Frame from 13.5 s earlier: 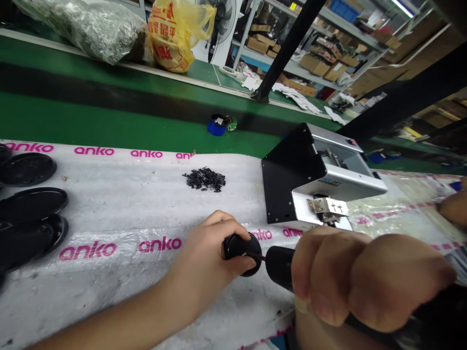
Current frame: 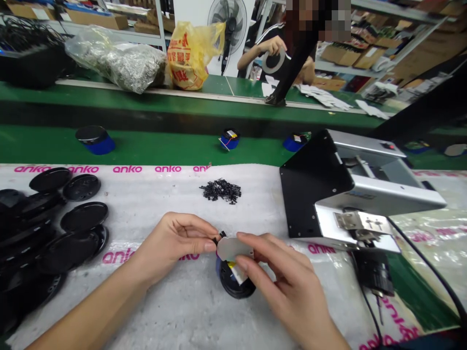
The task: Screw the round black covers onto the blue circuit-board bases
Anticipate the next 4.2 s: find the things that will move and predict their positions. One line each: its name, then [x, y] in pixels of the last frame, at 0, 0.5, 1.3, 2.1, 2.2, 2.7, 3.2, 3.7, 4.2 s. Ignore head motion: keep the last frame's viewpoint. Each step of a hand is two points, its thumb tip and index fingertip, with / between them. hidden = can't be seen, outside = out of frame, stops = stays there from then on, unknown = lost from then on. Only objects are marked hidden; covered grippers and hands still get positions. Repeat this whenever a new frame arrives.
blue base with round circuit board: [236, 270] [234, 274] [243, 269] [239, 264] [237, 262] [240, 260] [239, 261] [242, 274] [241, 267]
round black cover: [85, 216] [85, 216] [85, 216] [85, 216] [85, 216] [85, 216] [85, 216] [71, 221] [250, 245]
left hand: [220, 247]/[219, 235] [229, 254]/[226, 240] [242, 282]/[248, 251] [244, 264]/[249, 240] [241, 272]/[246, 237] [243, 262]/[245, 236] [246, 262]/[249, 240] [247, 281]/[257, 260] [244, 273]/[248, 253]
right hand: [243, 258]/[234, 238] [249, 268]/[233, 243] [253, 289]/[251, 261] [252, 284]/[246, 265] [253, 284]/[241, 266] [256, 280]/[237, 260] [253, 274]/[241, 258] [48, 245]/[76, 219] [234, 278]/[209, 254]

